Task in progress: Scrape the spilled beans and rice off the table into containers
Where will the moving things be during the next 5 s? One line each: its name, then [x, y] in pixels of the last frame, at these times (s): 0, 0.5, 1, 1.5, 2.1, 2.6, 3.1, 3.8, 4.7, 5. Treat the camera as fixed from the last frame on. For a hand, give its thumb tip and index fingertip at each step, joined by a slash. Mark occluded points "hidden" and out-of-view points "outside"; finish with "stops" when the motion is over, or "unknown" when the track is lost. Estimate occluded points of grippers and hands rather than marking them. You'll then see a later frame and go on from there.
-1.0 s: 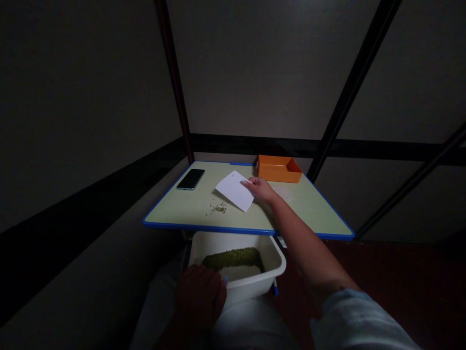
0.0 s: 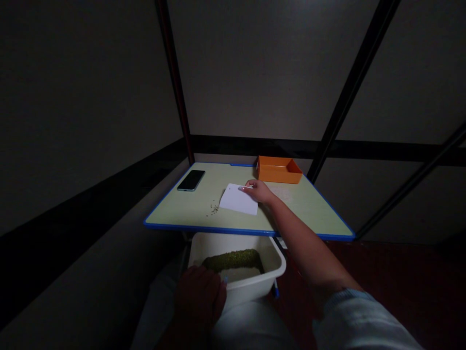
white plastic scraper: [239, 199] [238, 208] [236, 201] [233, 207] [238, 201] [232, 206] stops

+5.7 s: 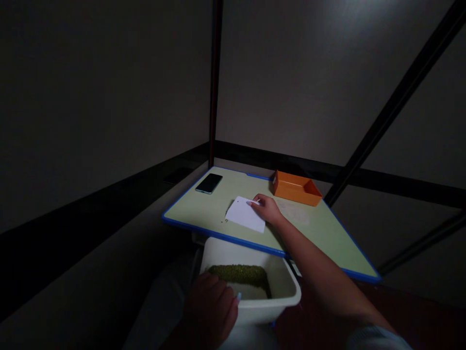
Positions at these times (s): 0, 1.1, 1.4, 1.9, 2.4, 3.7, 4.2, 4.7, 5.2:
white plastic scraper: [245, 214] [229, 213] [230, 216] [231, 220] [232, 222] [262, 199] [257, 208] [250, 211] [251, 211]
small pile of green beans: [224, 219] [223, 225] [222, 228] [222, 232] [224, 235] [235, 212] [235, 212] [233, 215] [232, 215]
left hand: [234, 295]/[229, 307] [228, 292]/[225, 300] stops
right hand: [250, 203]/[253, 205] [230, 202]/[237, 201] [231, 204]/[236, 203] [233, 209]/[238, 208] [235, 211]/[241, 211] [269, 188]/[274, 196] [262, 197]/[267, 204] [255, 200]/[260, 207] [255, 200]/[260, 207]

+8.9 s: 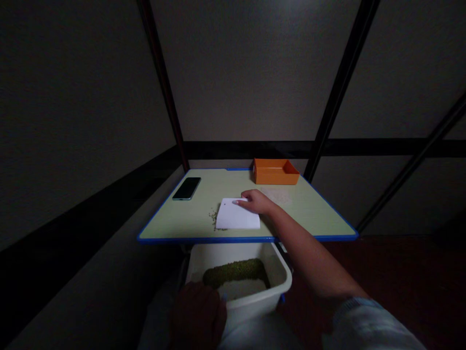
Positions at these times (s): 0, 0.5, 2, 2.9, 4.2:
white plastic scraper: [237, 215] [240, 212] [234, 208] [227, 216] [233, 220]
right hand: [236, 203]/[247, 205] [238, 200]/[250, 203] [235, 199]/[247, 199] [229, 210]/[243, 208] [229, 206]/[246, 206]

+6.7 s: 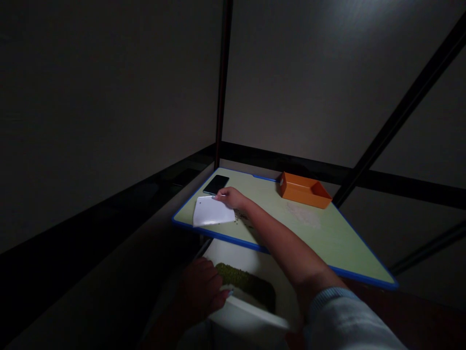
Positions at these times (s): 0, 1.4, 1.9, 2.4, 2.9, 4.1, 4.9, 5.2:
white plastic scraper: [213, 211] [229, 219] [255, 212] [258, 225] [255, 224] [276, 220] stops
small pile of green beans: [242, 219] [242, 219] [242, 219] [237, 218] [234, 215] [245, 216] stops
left hand: [226, 285]/[216, 291] [227, 285]/[217, 290] [229, 285]/[219, 291] [230, 284]/[222, 293] [229, 283]/[220, 295] [232, 286]/[225, 298] stops
right hand: [212, 198]/[220, 202] [228, 204]/[232, 206] [262, 198]/[269, 206] [264, 211]/[271, 218] [261, 209]/[268, 216] [280, 207]/[285, 214] stops

